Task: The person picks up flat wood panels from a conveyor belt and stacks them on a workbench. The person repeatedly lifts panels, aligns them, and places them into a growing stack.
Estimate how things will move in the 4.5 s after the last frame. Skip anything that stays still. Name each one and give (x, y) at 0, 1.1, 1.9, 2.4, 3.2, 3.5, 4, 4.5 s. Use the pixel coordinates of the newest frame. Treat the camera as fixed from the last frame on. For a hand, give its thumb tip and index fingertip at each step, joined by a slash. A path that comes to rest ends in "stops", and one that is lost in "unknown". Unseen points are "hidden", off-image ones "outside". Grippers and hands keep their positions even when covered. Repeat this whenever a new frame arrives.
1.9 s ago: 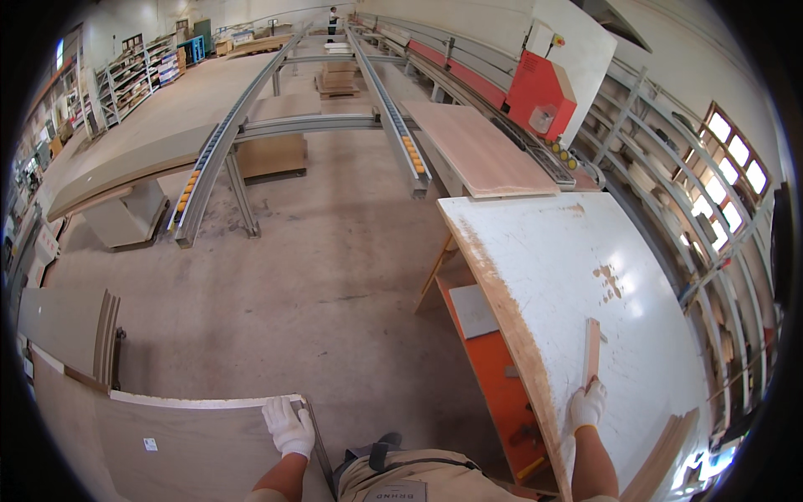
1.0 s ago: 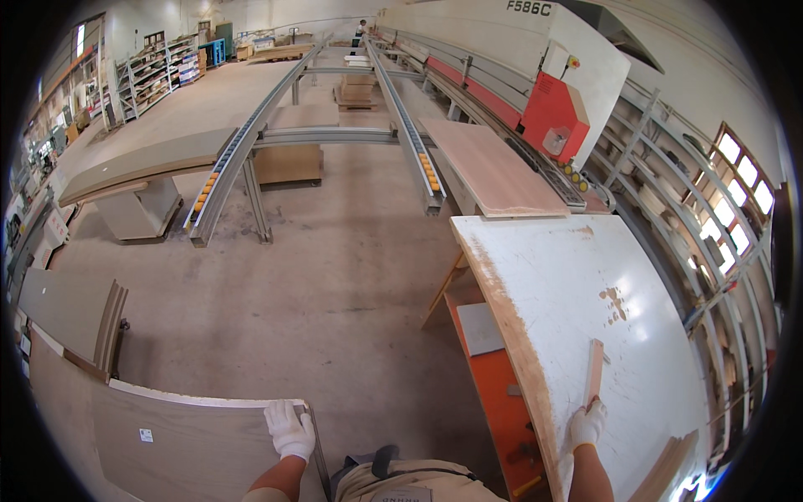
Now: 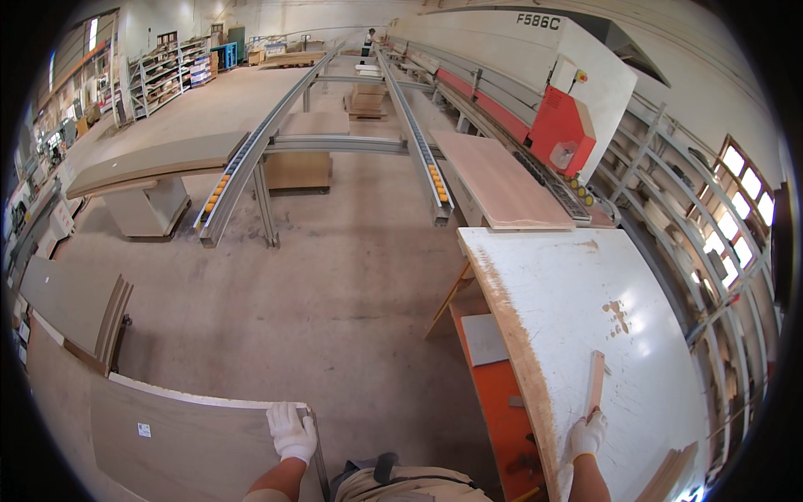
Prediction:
short wooden stick: (595, 384) (597, 378) (597, 368) (597, 365) (596, 363) stops
right hand: (584, 422)/(597, 410) (586, 413)/(593, 404) (588, 411)/(590, 408) (587, 409)/(593, 404) (584, 410)/(594, 406) (582, 409)/(591, 407) (587, 410)/(594, 408) (593, 405)/(600, 398)

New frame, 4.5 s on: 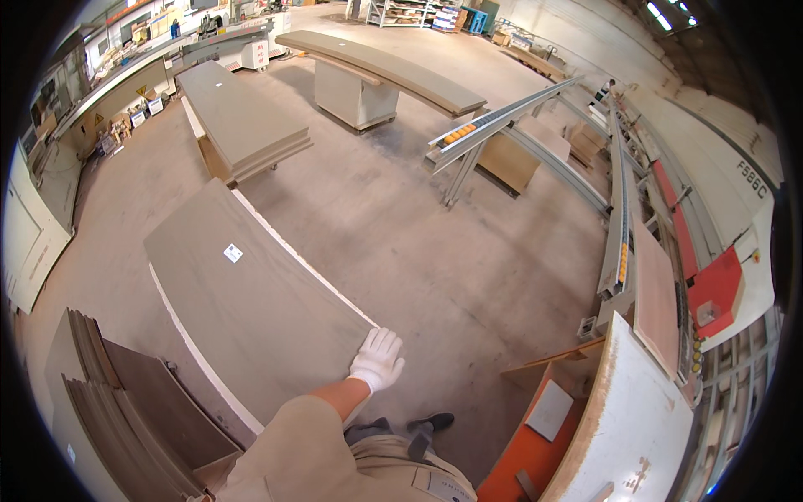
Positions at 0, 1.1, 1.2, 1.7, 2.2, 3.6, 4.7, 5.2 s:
short wooden stick: (602, 493) outside outside outside outside outside hidden hidden
left hand: (401, 361)/(398, 344) (393, 361)/(392, 342) (392, 361)/(391, 342) (393, 361)/(391, 342) (389, 359)/(389, 340) (363, 348)/(370, 328) (359, 352)/(359, 333) (612, 314)/(623, 307)
right hand: outside outside outside outside outside outside (582, 464)/(600, 452) (638, 390)/(639, 395)

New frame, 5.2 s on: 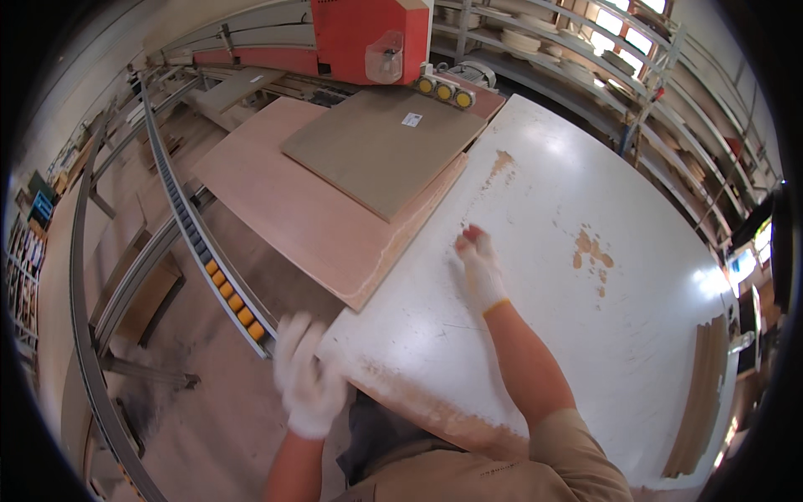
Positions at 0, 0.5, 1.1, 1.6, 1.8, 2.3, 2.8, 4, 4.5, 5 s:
gray-brown wood panel with label: (383, 148) (406, 157) (516, 269) (534, 317) (534, 317) (534, 317) (534, 317) hidden hidden hidden
gray-brown wood panel with label: (238, 88) (238, 88) (238, 88) (238, 88) (340, 123) (416, 154) (492, 225) (564, 291) (536, 233) (498, 236)
left hand: (323, 357)/(313, 334) (432, 230)/(415, 209) (401, 229)/(391, 218) (351, 174)/(337, 161) (347, 167)/(337, 160) (377, 193)/(380, 188) (373, 177)/(366, 194) (432, 315)/(425, 287) (436, 321)/(432, 291) (439, 321)/(438, 293)
right hand: (464, 243)/(470, 231) (477, 206)/(472, 203) (560, 345)/(556, 326) (598, 403)/(609, 389) (573, 340)/(577, 321) (438, 199)/(446, 208) (523, 272)/(528, 291) (571, 389)/(592, 381) (569, 234)/(577, 226) (550, 178)/(554, 183)

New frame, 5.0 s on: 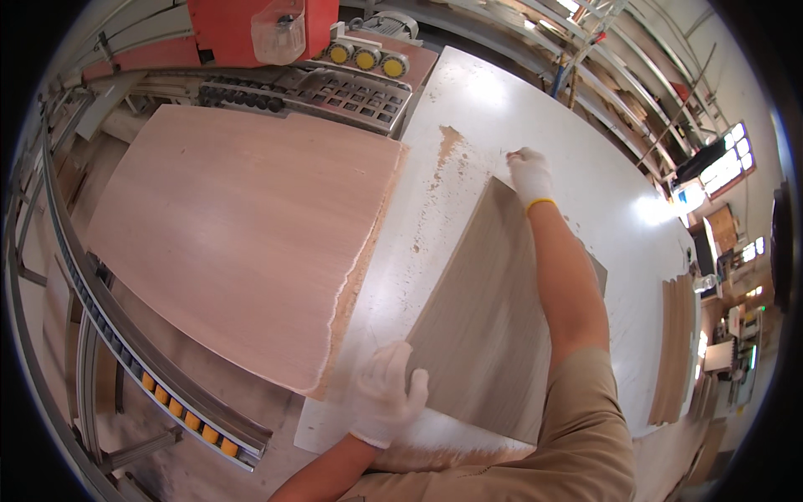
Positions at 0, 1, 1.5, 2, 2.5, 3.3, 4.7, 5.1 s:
gray-brown wood panel with label: (496, 324) (430, 457) (430, 457) (430, 457) (430, 457) (430, 457) hidden hidden
gray-brown wood panel with label: hidden hidden hidden (96, 182) (110, 205) (219, 281) (578, 386) (582, 394)
left hand: (414, 370)/(406, 346) (429, 362)/(411, 336) (266, 228)/(238, 207) (233, 178)/(215, 171) (350, 235)/(320, 211) (289, 205)/(280, 239) (405, 341)/(406, 296) (387, 326)/(389, 285)
right hand: (508, 154)/(511, 157) (626, 403)/(640, 390) (492, 313)/(498, 263) (448, 275)/(447, 231) (429, 217)/(436, 201) (511, 266)/(512, 273) (559, 372)/(577, 352) (540, 362)/(561, 341)

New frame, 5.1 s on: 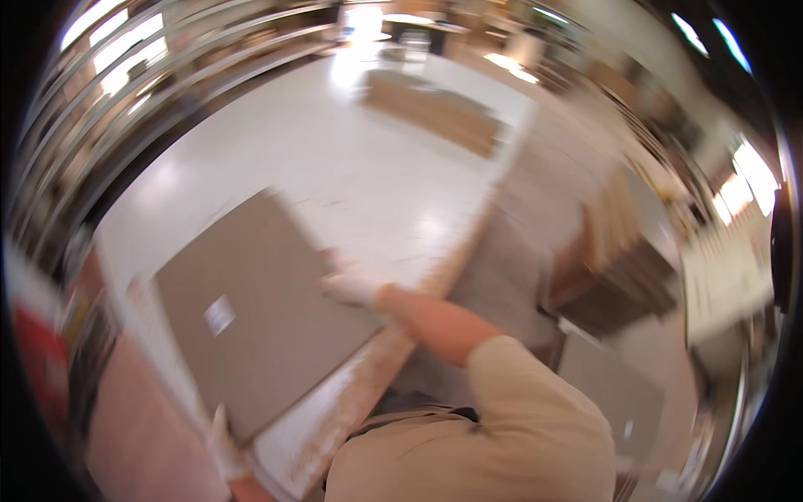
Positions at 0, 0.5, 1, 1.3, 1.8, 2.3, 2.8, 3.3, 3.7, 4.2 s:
gray-brown wood panel with label: (260, 314) (299, 288) (293, 297) (255, 301) (218, 365) (218, 365) (218, 365) (218, 365) (218, 365) hidden
gray-brown wood panel with label: hidden hidden hidden hidden hidden (94, 449) (105, 435) (121, 411) (138, 403) (218, 339)
left hand: (217, 403)/(202, 383) (183, 349)/(173, 338) (194, 349)/(195, 334) (195, 358)/(188, 351) (138, 449)/(138, 455) (125, 465)/(136, 461) (143, 402)/(152, 402) (172, 378)/(183, 369) (152, 411)/(153, 401) (259, 386)/(255, 374)
right hand: (327, 284)/(329, 250) (329, 269)/(330, 242) (337, 272)/(337, 251) (355, 260)/(350, 242) (372, 238)/(366, 225) (359, 237)/(362, 222) (254, 223)/(246, 208) (169, 308)/(182, 296) (209, 273)/(228, 270) (360, 250)/(368, 250)

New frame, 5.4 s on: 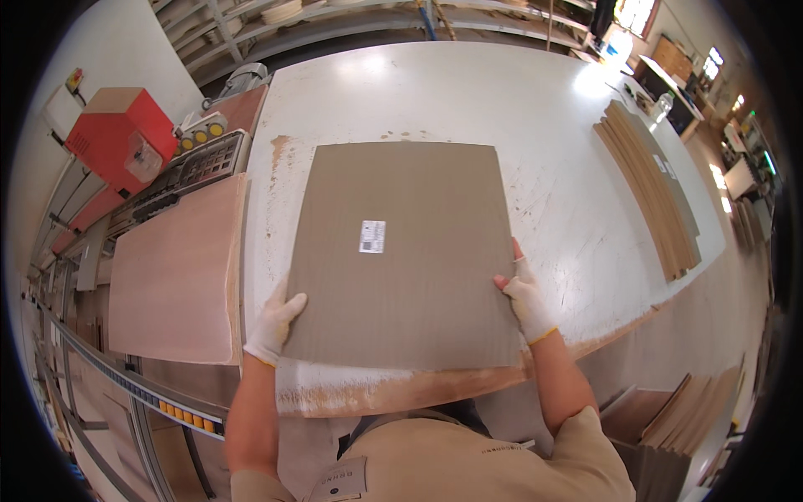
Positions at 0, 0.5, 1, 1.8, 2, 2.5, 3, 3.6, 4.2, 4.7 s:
gray-brown wood panel with label: (401, 251) (433, 288) (436, 294) (503, 400) (515, 403) (634, 401) hidden hidden hidden hidden
left hand: (303, 297)/(299, 267) (350, 227)/(365, 208) (324, 335)/(308, 315) (365, 352)/(374, 310) (375, 351)/(381, 310) (525, 342)/(521, 283) (740, 361)/(738, 335) unknown
right hand: (496, 277)/(508, 236) (488, 370)/(528, 345) (555, 263)/(559, 247) (564, 401)/(561, 392) (554, 402)/(547, 393) (601, 418)/(594, 399) (623, 493)/(623, 476) outside unknown

